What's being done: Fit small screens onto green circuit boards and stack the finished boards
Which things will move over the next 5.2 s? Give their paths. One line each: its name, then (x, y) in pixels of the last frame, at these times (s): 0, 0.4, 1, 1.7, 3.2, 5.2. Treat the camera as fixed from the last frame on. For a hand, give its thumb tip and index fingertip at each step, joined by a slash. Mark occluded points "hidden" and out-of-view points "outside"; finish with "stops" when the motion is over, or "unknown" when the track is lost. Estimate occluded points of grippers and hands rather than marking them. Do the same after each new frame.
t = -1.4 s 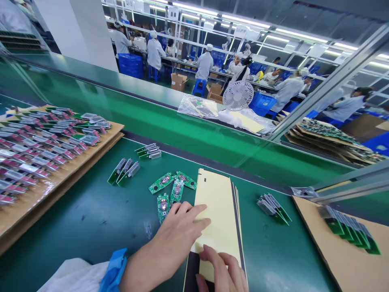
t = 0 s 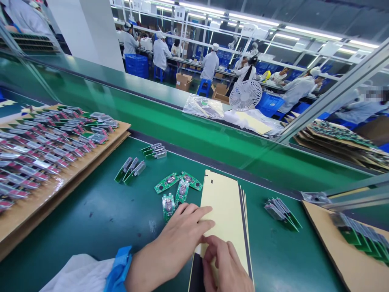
green circuit board with screen: (191, 181) (191, 181) (191, 181) hidden (221, 224) (226, 231)
black adhesive strip: hidden (220, 237) (219, 238) (238, 200) (221, 229) hidden
left hand: (202, 230)/(217, 230) (204, 222)/(217, 221) (214, 232)/(215, 237) (201, 182)/(210, 174) (223, 244)/(223, 197) (222, 233)/(228, 206)

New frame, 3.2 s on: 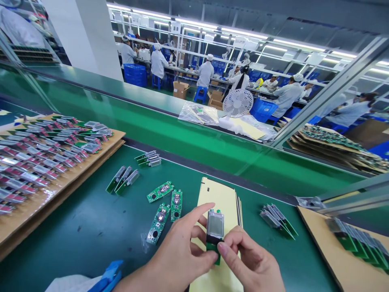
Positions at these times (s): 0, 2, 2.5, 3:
green circuit board with screen: (215, 235) (219, 243) (217, 239) (221, 241)
left hand: (215, 257)/(216, 206) (215, 245)/(221, 216) (219, 245)/(219, 213) (223, 248)/(221, 219)

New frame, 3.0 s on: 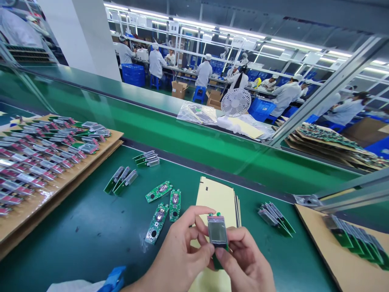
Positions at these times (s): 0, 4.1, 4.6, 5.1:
green circuit board with screen: (219, 239) (265, 221) stops
green circuit board with screen: (175, 204) (175, 204) (175, 204) (174, 196)
left hand: (220, 247)/(218, 218) (209, 290)/(214, 222) outside/(222, 254) (175, 201)/(175, 200)

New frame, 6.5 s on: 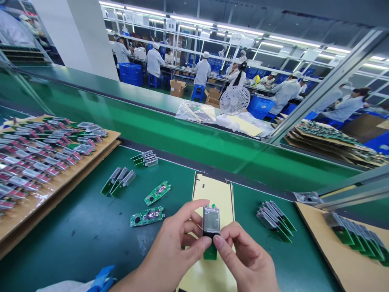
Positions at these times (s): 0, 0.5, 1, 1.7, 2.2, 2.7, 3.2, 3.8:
green circuit board with screen: (211, 230) (206, 227) (209, 235) (207, 240) (207, 234) (209, 238) (210, 239) (269, 228)
green circuit board with screen: (147, 217) (147, 217) (147, 217) (147, 217) (147, 217) (147, 217) (147, 217) (160, 213)
left hand: (211, 239)/(212, 205) (210, 229)/(205, 206) (210, 236)/(211, 211) (206, 239)/(210, 213) (209, 238)/(205, 209) (214, 241)/(206, 213) (217, 240)/(206, 213) (159, 212)/(164, 204)
right hand: (216, 233)/(219, 245) (216, 232)/(227, 240) (214, 237)/(217, 238) (214, 239)/(214, 243) (209, 237)/(211, 236) (213, 239)/(214, 240) (215, 235)/(214, 240) (265, 227)/(269, 228)

